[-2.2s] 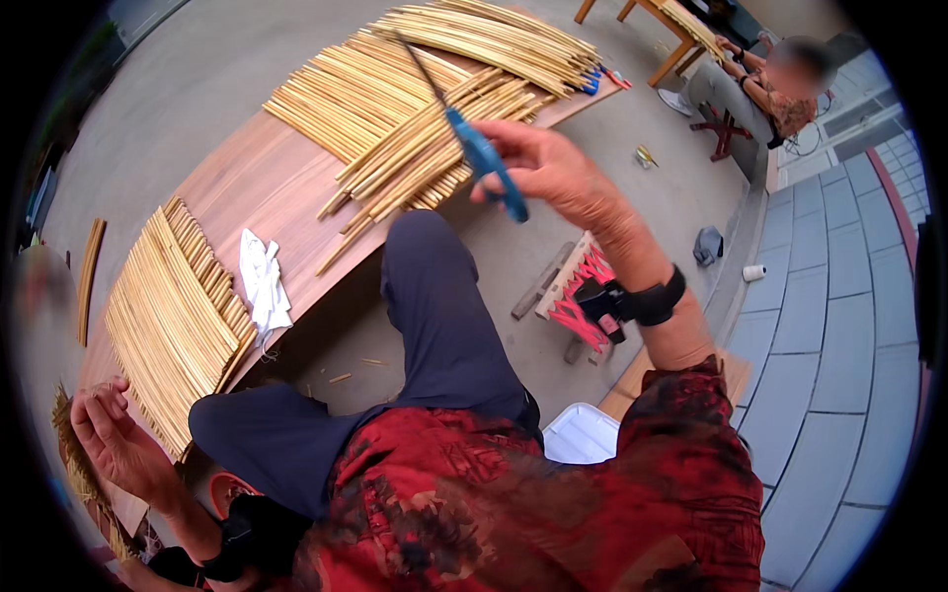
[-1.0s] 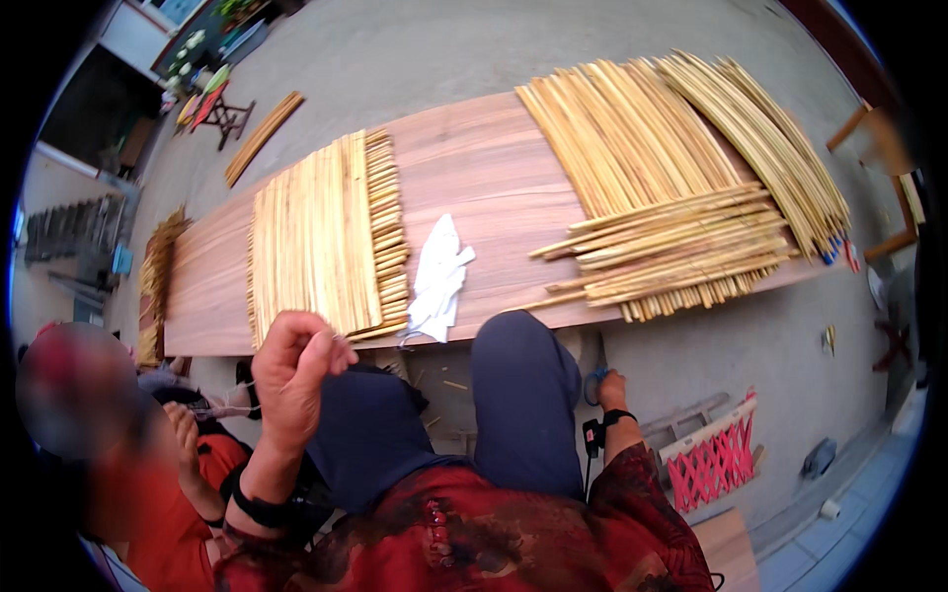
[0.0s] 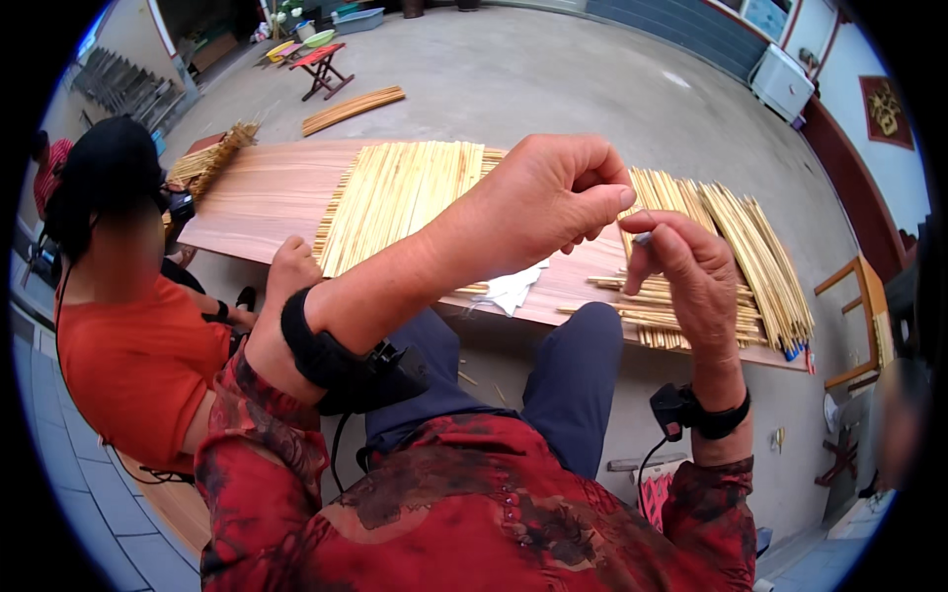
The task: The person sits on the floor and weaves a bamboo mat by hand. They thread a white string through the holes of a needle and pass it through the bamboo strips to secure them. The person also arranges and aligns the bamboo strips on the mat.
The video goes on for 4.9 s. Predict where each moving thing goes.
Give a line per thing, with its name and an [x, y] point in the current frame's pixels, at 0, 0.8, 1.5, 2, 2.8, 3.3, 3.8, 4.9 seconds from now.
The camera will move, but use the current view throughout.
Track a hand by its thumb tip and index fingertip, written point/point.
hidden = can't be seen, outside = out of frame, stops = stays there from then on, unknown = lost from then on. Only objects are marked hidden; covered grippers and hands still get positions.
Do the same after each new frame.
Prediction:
white string threaded on a needle: [625, 216] [779, 188] [627, 319] [453, 304] [430, 332] [437, 329] [464, 346] [500, 364]
left hand: [628, 194]/[621, 205] [769, 195]/[755, 200] [515, 303]/[510, 308] [417, 284]/[419, 304] [410, 324]/[421, 320] [372, 338]/[381, 328] [278, 360]/[282, 356] [484, 366]/[485, 368]
right hand: [653, 230]/[626, 225] [839, 145]/[807, 83] [874, 351]/[873, 345] [818, 304]/[820, 292] [486, 352]/[479, 311] [504, 317]/[500, 318] [516, 323]/[513, 326] [531, 341]/[528, 339]

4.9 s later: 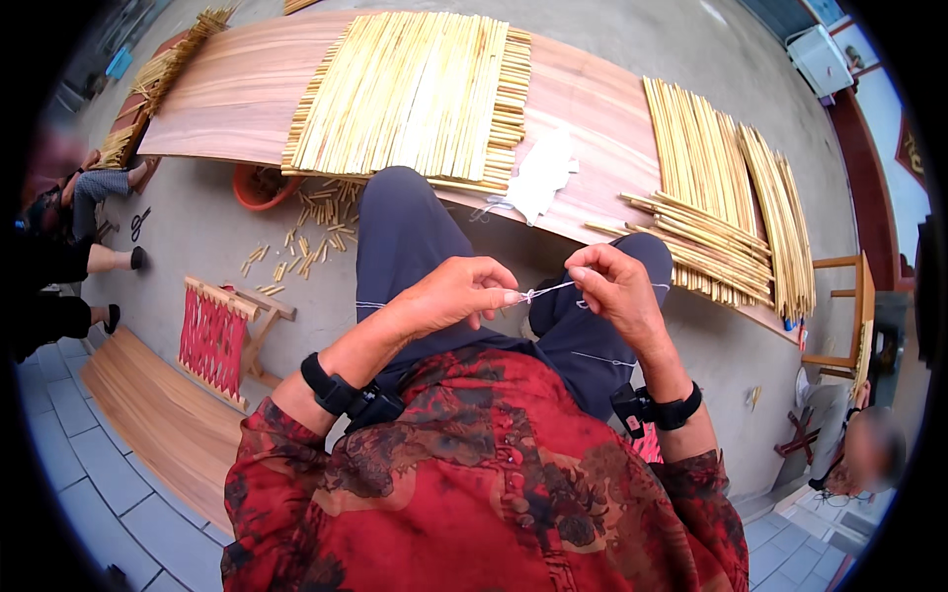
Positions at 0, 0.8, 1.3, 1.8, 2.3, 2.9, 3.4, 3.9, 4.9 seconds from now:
white string threaded on a needle: [533, 295] [481, 276] [512, 270] [541, 298] [538, 277] [518, 268] [516, 247] [504, 249] [534, 260]
left hand: [513, 296]/[512, 296] [380, 260]/[375, 264] [359, 258]/[358, 253] [518, 307]/[517, 295] [517, 292]/[514, 294] [508, 266]/[511, 269] [492, 253]/[498, 257] [488, 241]/[495, 252] [522, 254]/[523, 261]
right hand: [575, 272]/[570, 269] [613, 291]/[612, 289] [657, 284]/[655, 286] [667, 322]/[670, 315] [572, 294]/[570, 268] [521, 289]/[513, 258] [542, 262]/[531, 237] [521, 274]/[519, 250] [543, 247]/[538, 248]

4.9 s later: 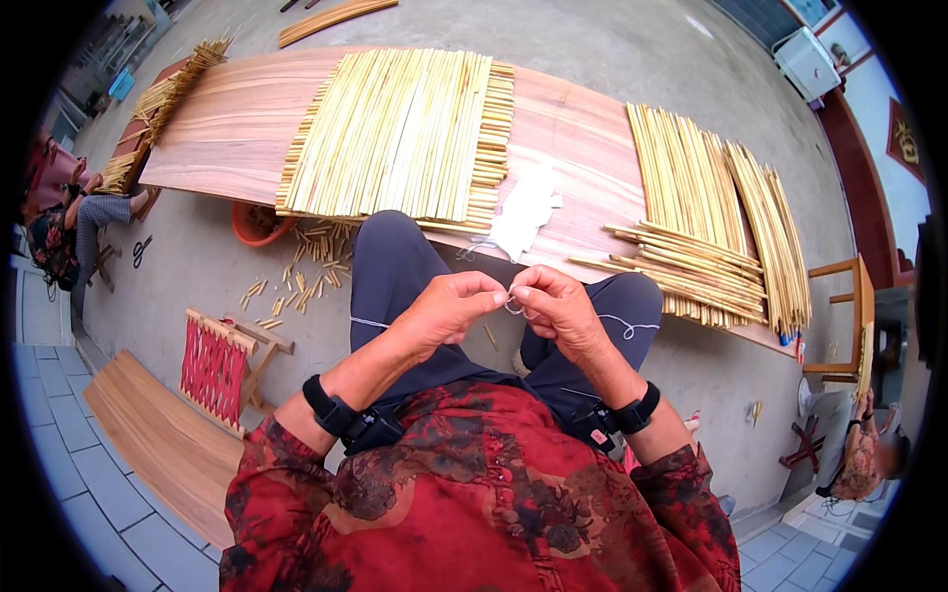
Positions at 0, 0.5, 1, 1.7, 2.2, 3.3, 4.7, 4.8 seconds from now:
white string threaded on a needle: [511, 300] [512, 305] [501, 304] [488, 297] [511, 304] [504, 310] [493, 294] [492, 299]
left hand: [499, 295]/[502, 302] [498, 308]/[502, 299] [490, 294]/[492, 296] [426, 281]/[434, 277] [502, 315]/[510, 305] [501, 313]/[499, 314] [466, 291]/[475, 296] [463, 295]/[470, 304]

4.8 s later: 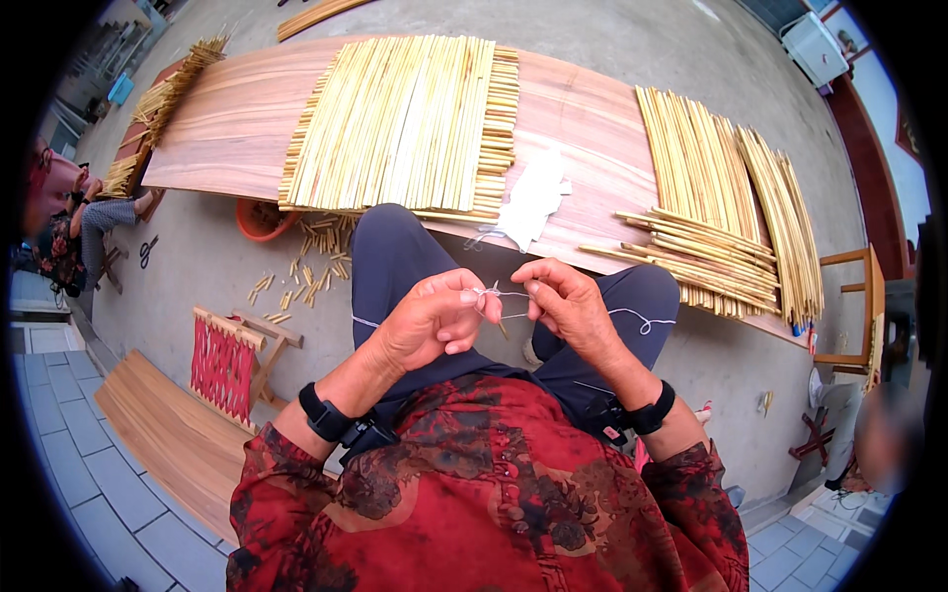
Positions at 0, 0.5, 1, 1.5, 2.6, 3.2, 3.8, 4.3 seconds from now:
white string threaded on a needle: [501, 293] [484, 287] [491, 292] [492, 289] [430, 302] [449, 294] [494, 302] [563, 294]
left hand: [471, 290]/[478, 299] [466, 290]/[471, 302] [464, 283]/[474, 293] [460, 285]/[471, 297] [317, 295]/[315, 298] [296, 297]/[302, 292] [280, 258]/[282, 229] [430, 286]/[433, 285]
right hand: [531, 287]/[516, 280] [507, 310]/[495, 287] [506, 305]/[504, 307] [551, 270]/[537, 227] [556, 317]/[551, 318] [596, 295]/[584, 298] [634, 297]/[624, 291] [717, 289]/[706, 285]

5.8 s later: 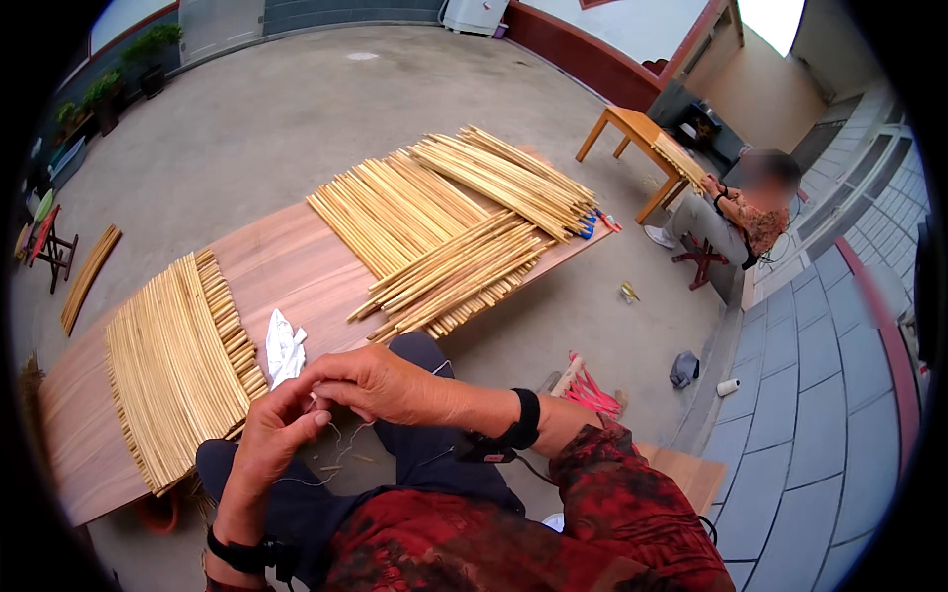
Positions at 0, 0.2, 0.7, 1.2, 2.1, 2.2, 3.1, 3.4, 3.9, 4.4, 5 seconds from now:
white string threaded on a needle: [335, 432] [340, 442] [316, 456] [287, 523] [289, 513] [295, 512] [332, 480] [331, 477] [292, 515] [297, 506] [323, 483]
left hand: [326, 418]/[328, 385] [273, 419]/[273, 417] [222, 484]/[217, 476] [303, 552]/[295, 538] [284, 556]/[277, 548] [281, 554]/[275, 547] [279, 550]/[269, 540] [282, 548]/[271, 536] [272, 536]/[262, 528] [272, 528]/[264, 520] [270, 526]/[261, 518]
right hand: [325, 393]/[303, 388] [349, 362]/[332, 361] [377, 363]/[364, 356] [248, 503]/[241, 491] [274, 476]/[273, 472] [279, 447]/[275, 440] [368, 298]/[370, 298] [360, 271]/[355, 271] [242, 472]/[237, 464] [256, 466]/[251, 460] [338, 363]/[339, 359]

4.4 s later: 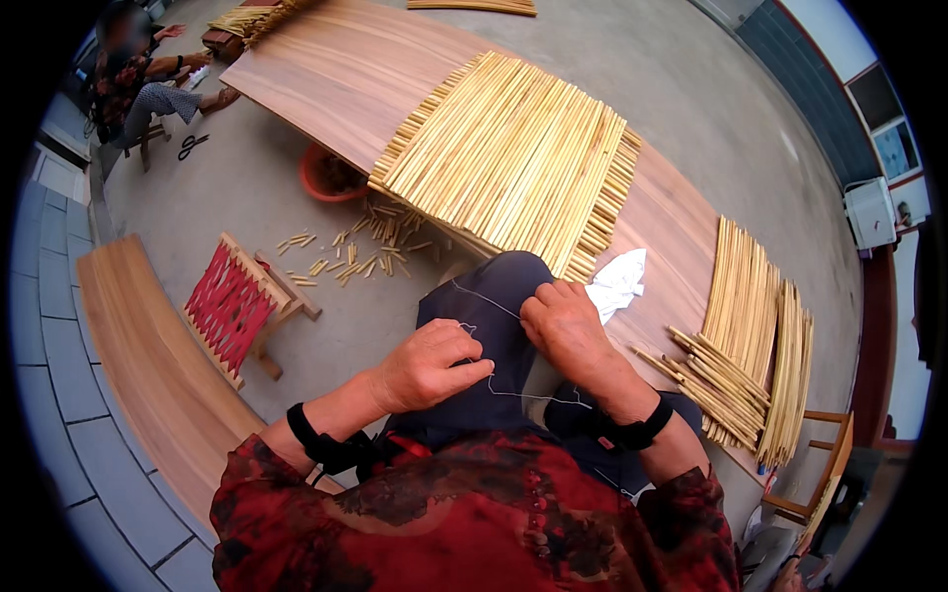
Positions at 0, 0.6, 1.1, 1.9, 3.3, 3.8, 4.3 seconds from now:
white string threaded on a needle: [521, 394] [542, 395] [521, 394] [540, 395] [474, 316] [564, 336] [590, 385]
left hand: [474, 375]/[488, 369] [472, 370]/[486, 363] [477, 372]/[488, 362] [470, 365]/[479, 357] [453, 297]/[464, 260] [500, 314]/[528, 337] [495, 305]/[515, 307]
right hand: [526, 323]/[533, 317] [643, 346]/[647, 345] [534, 301]/[538, 289] [624, 341]/[627, 342] [483, 291]/[474, 307] [575, 326]/[567, 332] [611, 384]/[604, 390]

